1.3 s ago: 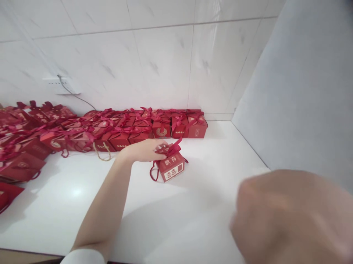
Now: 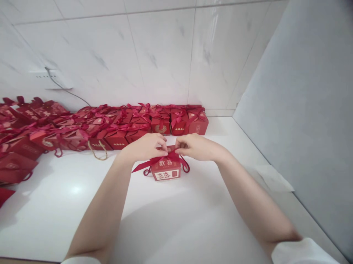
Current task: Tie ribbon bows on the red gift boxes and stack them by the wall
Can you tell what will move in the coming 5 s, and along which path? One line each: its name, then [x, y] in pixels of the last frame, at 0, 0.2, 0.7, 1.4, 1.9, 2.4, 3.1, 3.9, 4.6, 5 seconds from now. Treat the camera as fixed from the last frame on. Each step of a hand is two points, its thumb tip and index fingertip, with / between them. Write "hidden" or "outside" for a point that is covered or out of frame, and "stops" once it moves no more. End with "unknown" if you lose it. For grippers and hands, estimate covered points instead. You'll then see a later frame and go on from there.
red gift box with white double-happiness label: [166, 165] [166, 166] [166, 166] [167, 157] [169, 158] [167, 162] [168, 162] [163, 164] stops
left hand: [168, 154]/[167, 156] [168, 155]/[167, 157] [170, 158]/[165, 159] [153, 159]/[156, 154] [158, 153]/[159, 157] [160, 150]/[160, 152] [161, 154]/[149, 157] [162, 155]/[153, 159] [168, 162]/[149, 153] unknown
right hand: [180, 151]/[180, 153] [179, 147]/[177, 149] [177, 146]/[176, 147] [156, 181]/[154, 181] [157, 179]/[153, 170] [144, 192]/[140, 173] [144, 186]/[144, 186] [173, 182]/[183, 191] [173, 191]/[176, 205] [183, 150]/[177, 155]

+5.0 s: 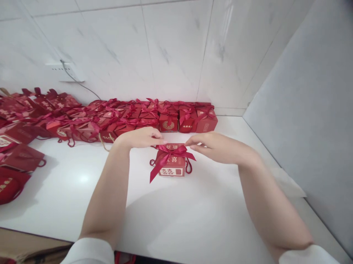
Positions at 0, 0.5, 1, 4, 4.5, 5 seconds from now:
right hand: [193, 146]/[186, 150] [181, 146]/[193, 153] [179, 143]/[184, 146] [201, 130]/[212, 119] [202, 130]/[213, 120] [205, 130]/[213, 121]

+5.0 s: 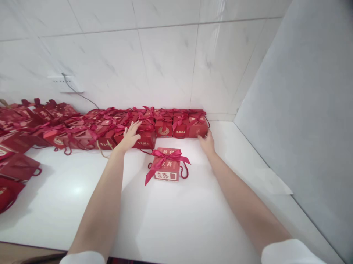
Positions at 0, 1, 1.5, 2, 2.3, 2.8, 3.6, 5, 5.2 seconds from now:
red gift box with white double-happiness label: [167, 165] [171, 162] [177, 159] [180, 156] [176, 158] [183, 156] [174, 161] [185, 166] [185, 165]
left hand: [139, 137]/[142, 122] [170, 182]/[164, 151] [173, 167]/[168, 146] unknown
right hand: [199, 136]/[206, 127] [199, 152]/[200, 141] [182, 175]/[188, 144] [185, 168]/[189, 142] [184, 171]/[187, 144] [186, 167]/[186, 149] [189, 171]/[182, 160] [202, 150]/[198, 154] [206, 149]/[201, 154]

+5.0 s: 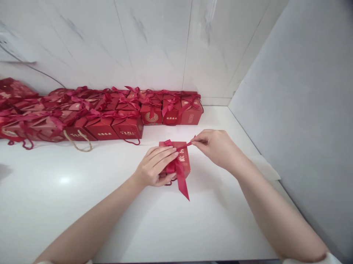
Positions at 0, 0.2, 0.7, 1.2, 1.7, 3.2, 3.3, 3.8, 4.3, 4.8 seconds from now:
red gift box with white double-happiness label: [175, 159] [176, 158] [176, 159] [175, 158] [176, 158] [168, 150] [168, 150] [172, 147] [173, 139] [173, 139]
left hand: [175, 173]/[180, 154] [175, 172]/[180, 154] [174, 172]/[180, 154] [174, 171]/[178, 152] [173, 170]/[179, 153] [164, 159]/[160, 134] [164, 159]/[160, 134] [164, 162]/[162, 140] [162, 154]/[164, 139] [161, 153]/[165, 140]
right hand: [195, 141]/[191, 146] [200, 141]/[195, 147] [188, 157]/[211, 172] [188, 169]/[198, 176] [208, 147]/[210, 152] [176, 165]/[180, 133] [176, 164]/[180, 133] [180, 161]/[179, 131] [184, 144]/[179, 132] [184, 145]/[179, 132]

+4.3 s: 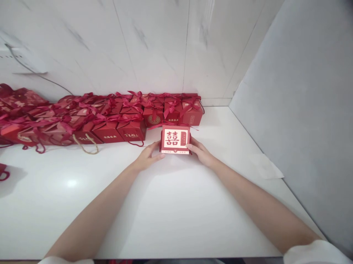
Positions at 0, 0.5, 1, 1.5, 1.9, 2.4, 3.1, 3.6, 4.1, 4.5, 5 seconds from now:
left hand: [165, 154]/[167, 140] [164, 153]/[167, 141] [161, 154]/[167, 141] [161, 151]/[166, 143] [161, 151]/[166, 144] [160, 148]/[163, 137] [162, 150]/[165, 137] [161, 151]/[166, 136] [171, 155]/[167, 137] [171, 156]/[170, 141] [173, 158]/[167, 140]
right hand: [185, 144]/[181, 132] [186, 145]/[181, 133] [187, 145]/[181, 132] [185, 146]/[183, 132] [185, 147]/[184, 132] [185, 145]/[185, 131] [194, 140]/[185, 133] [187, 154]/[179, 134] [184, 149]/[184, 131] [187, 145]/[184, 131] [186, 146]/[183, 132]

